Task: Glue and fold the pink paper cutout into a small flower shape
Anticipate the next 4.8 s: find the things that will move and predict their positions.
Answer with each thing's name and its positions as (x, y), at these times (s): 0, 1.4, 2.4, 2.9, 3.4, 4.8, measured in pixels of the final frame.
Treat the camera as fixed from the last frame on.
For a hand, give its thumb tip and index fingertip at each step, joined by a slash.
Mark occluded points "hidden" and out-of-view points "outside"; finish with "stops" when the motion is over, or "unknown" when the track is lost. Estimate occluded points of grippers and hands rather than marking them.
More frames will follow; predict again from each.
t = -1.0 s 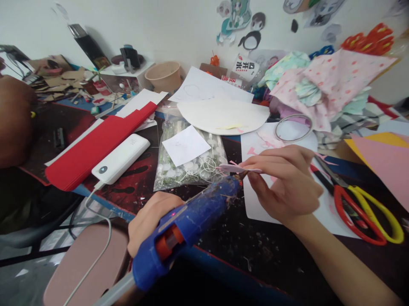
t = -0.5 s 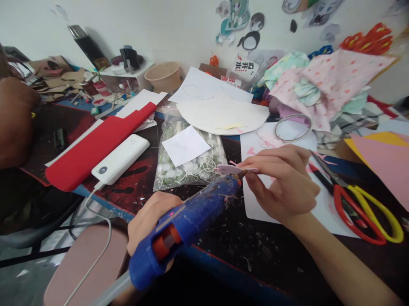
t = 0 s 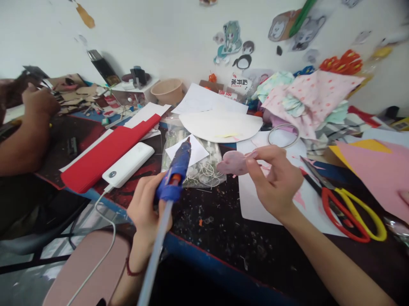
blue hot glue gun: (176, 173) (207, 92) stops
pink paper flower cutout: (234, 162) outside hidden hidden outside outside
right hand: (249, 159)/(249, 164) outside unknown

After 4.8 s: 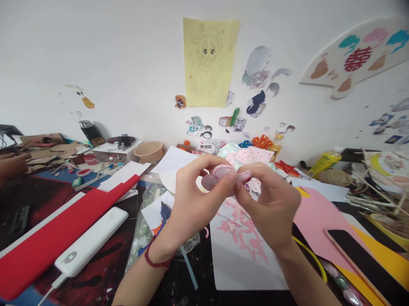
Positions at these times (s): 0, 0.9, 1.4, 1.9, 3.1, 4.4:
pink paper flower cutout: (223, 176) (223, 177) (229, 177) (234, 177) (233, 178) (232, 182)
left hand: (234, 172)/(234, 178) (231, 170)/(233, 179) (232, 170)/(237, 169) (232, 177)/(234, 180) (233, 169)/(232, 170) (228, 164)/(230, 175)
right hand: (234, 181)/(237, 182) (233, 181)/(238, 183) (238, 176)/(240, 180) (243, 170)/(243, 174) (238, 173)/(239, 175) (236, 176)/(238, 183)

